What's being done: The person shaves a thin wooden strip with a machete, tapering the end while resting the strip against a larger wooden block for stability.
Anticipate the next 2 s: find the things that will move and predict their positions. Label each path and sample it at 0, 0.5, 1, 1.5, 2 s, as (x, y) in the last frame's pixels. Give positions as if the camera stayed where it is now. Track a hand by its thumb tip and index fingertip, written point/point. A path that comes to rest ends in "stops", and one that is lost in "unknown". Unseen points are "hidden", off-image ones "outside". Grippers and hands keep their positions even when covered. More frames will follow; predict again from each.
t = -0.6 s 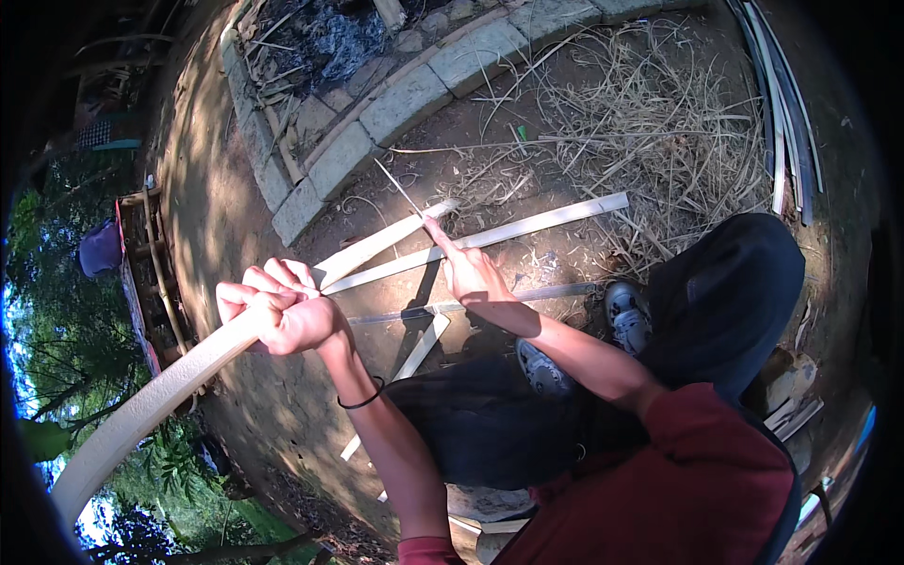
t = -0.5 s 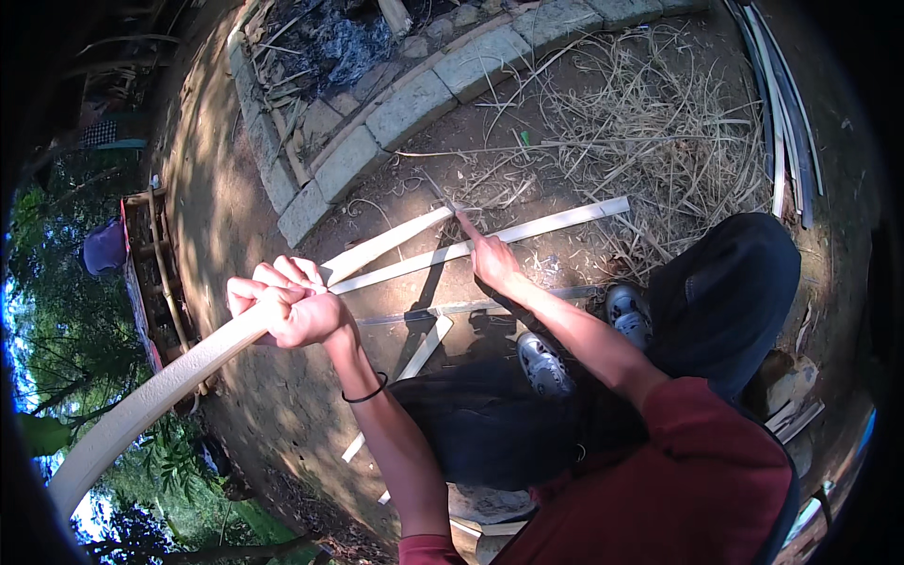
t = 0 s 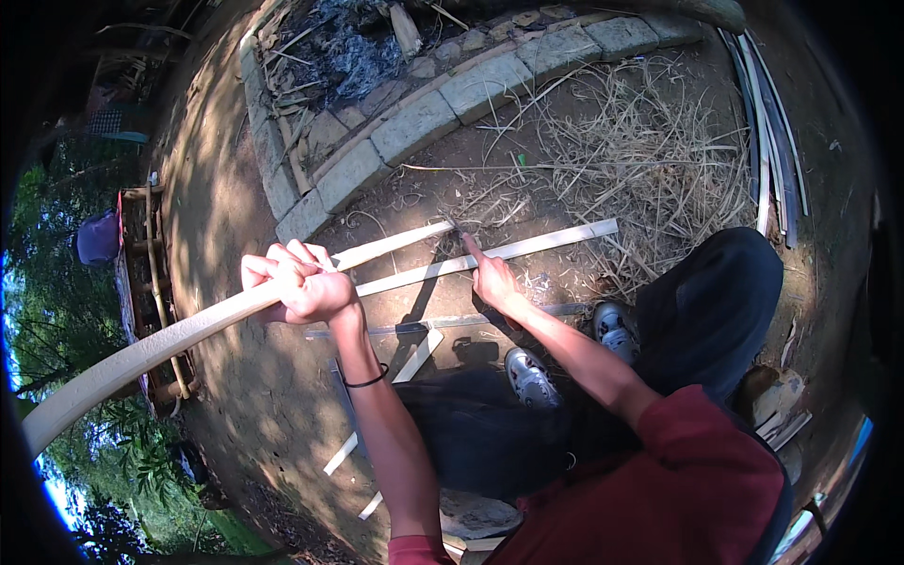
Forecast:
long pale bamboo strip: (297, 280) (288, 284) (292, 272) (276, 254) (230, 312)
machete with reddish handle: (465, 240) (458, 252) (480, 246) (490, 251) (519, 235)
left hand: (277, 254)/(277, 278) (264, 246)/(280, 272) (261, 245)/(281, 271) (261, 227)/(257, 242) (233, 286)/(236, 273)
right hand: (481, 273)/(468, 236) (483, 289)/(472, 248) (497, 284)/(481, 245) (507, 283)/(499, 247) (521, 255)/(521, 226)

